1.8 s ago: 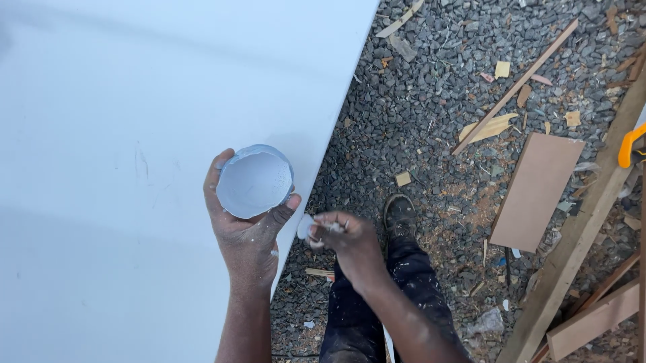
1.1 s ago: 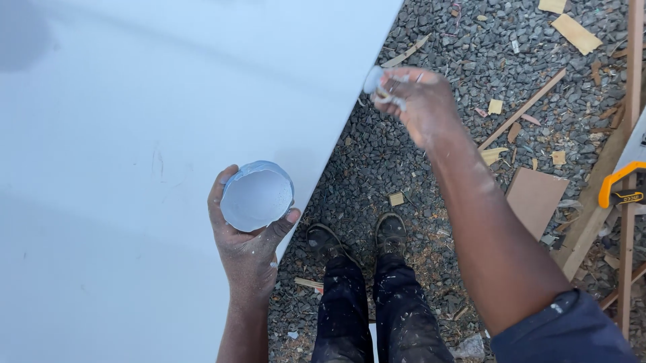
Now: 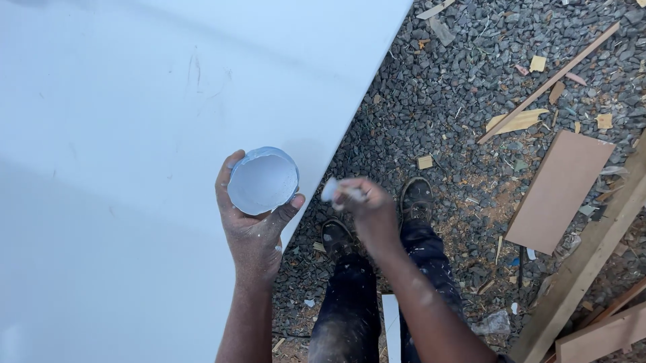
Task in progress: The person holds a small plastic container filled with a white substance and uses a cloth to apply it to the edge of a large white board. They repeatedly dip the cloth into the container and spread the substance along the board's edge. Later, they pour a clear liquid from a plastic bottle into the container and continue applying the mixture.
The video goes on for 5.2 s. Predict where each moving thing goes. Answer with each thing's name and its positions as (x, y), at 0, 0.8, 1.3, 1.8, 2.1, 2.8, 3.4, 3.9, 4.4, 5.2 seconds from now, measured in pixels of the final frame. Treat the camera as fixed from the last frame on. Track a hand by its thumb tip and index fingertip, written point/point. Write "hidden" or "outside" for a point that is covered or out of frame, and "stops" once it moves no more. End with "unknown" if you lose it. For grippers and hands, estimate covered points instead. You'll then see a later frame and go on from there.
small blue plastic container: (262, 180) (239, 214) (230, 230) (210, 259) (224, 282) (253, 296) (290, 326) (331, 356) (328, 357) (333, 350)
white cloth dauber: (339, 193) (329, 196) (335, 194) (336, 243) (306, 261) (324, 262) (365, 340) (346, 355) (345, 355) outside
left hand: (301, 199)/(241, 157) (269, 231)/(208, 191) (259, 248)/(200, 208) (240, 277)/(184, 237) (252, 297)/(204, 264) (277, 312)/(235, 276) (315, 355)/(273, 295) outside/(310, 321) outside/(306, 324) outside/(314, 311)
right hand: (337, 191)/(338, 188) (325, 201)/(324, 196) (341, 193)/(339, 185) (329, 251)/(338, 235) (307, 261)/(297, 253) (326, 260)/(315, 260) (359, 359)/(372, 311) outside/(344, 349) outside/(340, 349) outside

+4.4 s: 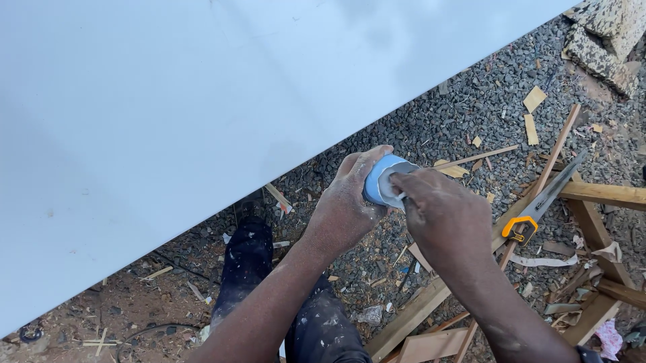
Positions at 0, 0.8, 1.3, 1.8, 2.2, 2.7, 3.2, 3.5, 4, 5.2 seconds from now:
small blue plastic container: (388, 180) (383, 184) (370, 179) (306, 134) (314, 127) (322, 106) (330, 100) (335, 98) (333, 100) (312, 107)
white cloth dauber: (397, 187) (414, 208) (398, 201) (365, 167) (360, 144) (402, 117) (319, 167) (402, 114) (320, 163) (357, 136)
left hand: (391, 204)/(389, 146) (380, 203)/(383, 150) (373, 202)/(372, 143) (320, 163)/(295, 105) (327, 157)/(310, 99) (332, 140)/(320, 80) (340, 132)/(329, 75) (347, 130)/(333, 73) (347, 132)/(331, 72) (327, 145)/(309, 77)
right hand: (412, 195)/(392, 183) (424, 199)/(411, 201) (406, 195)/(394, 200) (364, 168)/(369, 167) (359, 146)/(363, 141) (402, 115)/(406, 114) (321, 165)/(316, 164) (403, 113)/(406, 110) (320, 167)/(318, 160) (362, 132)/(360, 132)

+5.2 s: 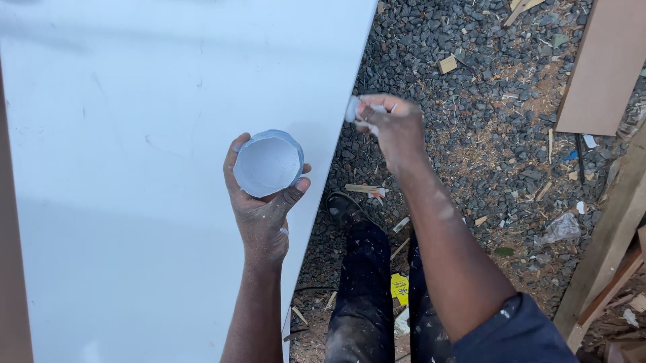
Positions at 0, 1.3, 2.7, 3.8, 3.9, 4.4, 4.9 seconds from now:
small blue plastic container: (268, 163) (244, 188) (421, 280) (420, 289) (420, 287) (410, 278) (294, 294)
white cloth dauber: (359, 111) (354, 153) (449, 285) (474, 292) (471, 296) (462, 299) (393, 228)
left hand: (311, 183)/(243, 137) (286, 206)/(219, 161) (431, 311)/(404, 245) (430, 321)/(394, 253) (429, 318)/(395, 250) (412, 309)/(387, 244) (325, 316)/(262, 269)
right hand: (358, 105)/(360, 102) (349, 157)/(352, 145) (491, 306)/(441, 282) (484, 319)/(477, 259) (482, 322)/(474, 264) (504, 308)/(457, 288) (396, 236)/(397, 216)

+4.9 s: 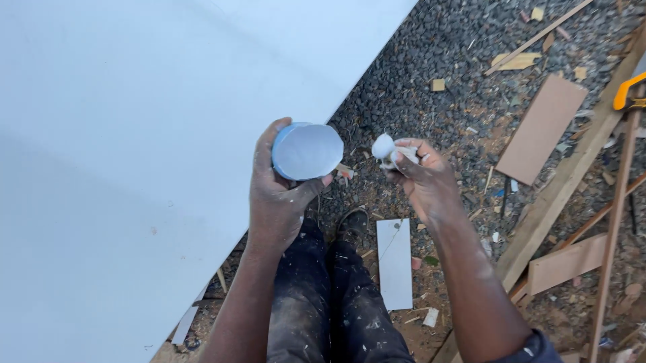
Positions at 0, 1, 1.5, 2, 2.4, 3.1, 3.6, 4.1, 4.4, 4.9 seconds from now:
small blue plastic container: (306, 151) (264, 112) (254, 114) (242, 122) (203, 166) outside outside outside outside outside
white cloth dauber: (391, 151) (367, 89) (333, 141) (320, 162) (269, 227) outside outside outside outside outside
left hand: (331, 178)/(281, 122) (296, 142)/(246, 83) (286, 143)/(236, 87) (277, 149)/(225, 94) (242, 187)/(179, 140) outside outside outside outside outside
right hand: (395, 154)/(395, 146) (363, 88)/(368, 80) (334, 146)/(335, 139) (316, 159)/(326, 156) (266, 229)/(267, 223) outside outside outside outside outside

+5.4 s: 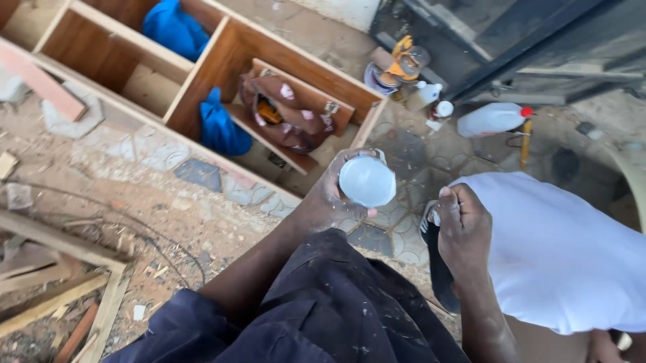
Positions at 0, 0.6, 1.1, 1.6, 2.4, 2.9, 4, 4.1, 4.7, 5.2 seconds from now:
small blue plastic container: (366, 182) (418, 88) (420, 66) (402, 62) (268, 266) outside outside outside outside outside
white cloth dauber: (381, 155) (416, 67) (415, 53) (390, 47) hidden hidden hidden hidden hidden hidden
clear plastic bottle with yellow label: (421, 97) (421, 97) (416, 98) (432, 61) (365, 330) outside outside outside outside outside
white bottle cap: (437, 89) (437, 89) (421, 97) (446, 44) (354, 267) outside outside outside outside outside
left hand: (379, 219)/(374, 154) (432, 96)/(415, 78) (431, 71)/(412, 56) (422, 63)/(388, 54) (306, 264)/(241, 264) (282, 357)/outside outside outside outside outside
right hand: (449, 189)/(437, 210) (442, 98)/(441, 100) (416, 103)/(423, 94) (441, 42)/(445, 45) (364, 270)/(329, 250) outside outside outside outside outside

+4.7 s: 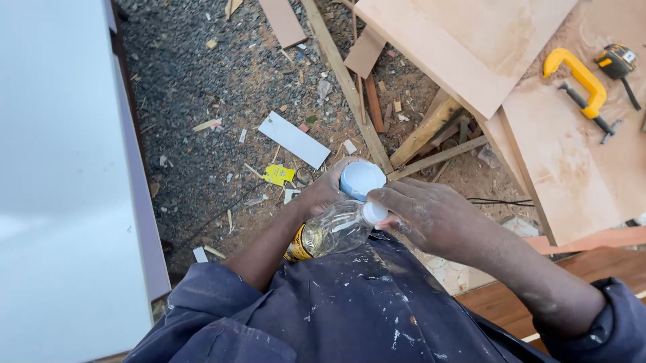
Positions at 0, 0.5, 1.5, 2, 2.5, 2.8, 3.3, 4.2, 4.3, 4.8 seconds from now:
small blue plastic container: (361, 180) (369, 178) (387, 186) (395, 188) (416, 192) (424, 197) (423, 191) (422, 142) (425, 140) (438, 142)
clear plastic bottle with yellow label: (330, 231) (354, 236) (381, 250) (367, 242) (379, 241) (383, 242) (387, 239) (520, 192) (538, 179) (538, 169)
white bottle cap: (374, 212) (399, 209) (427, 221) (458, 219) (540, 171) (536, 160) stops
left hand: (366, 204)/(367, 159) (376, 202)/(362, 155) (393, 213)/(383, 167) (401, 214)/(396, 170) (418, 220)/(416, 172) (426, 226)/(428, 177) (430, 219)/(426, 172) (430, 168)/(414, 123) (431, 167)/(416, 120) (438, 169)/(440, 122)
right hand: (375, 220)/(371, 199) (395, 216)/(395, 199) (458, 231)/(423, 234) (465, 229)/(442, 210) (535, 171)/(540, 175) (532, 165)/(535, 159) (478, 206)/(477, 192) (507, 203)/(544, 171) (524, 186)/(569, 161) (522, 169)/(568, 149)

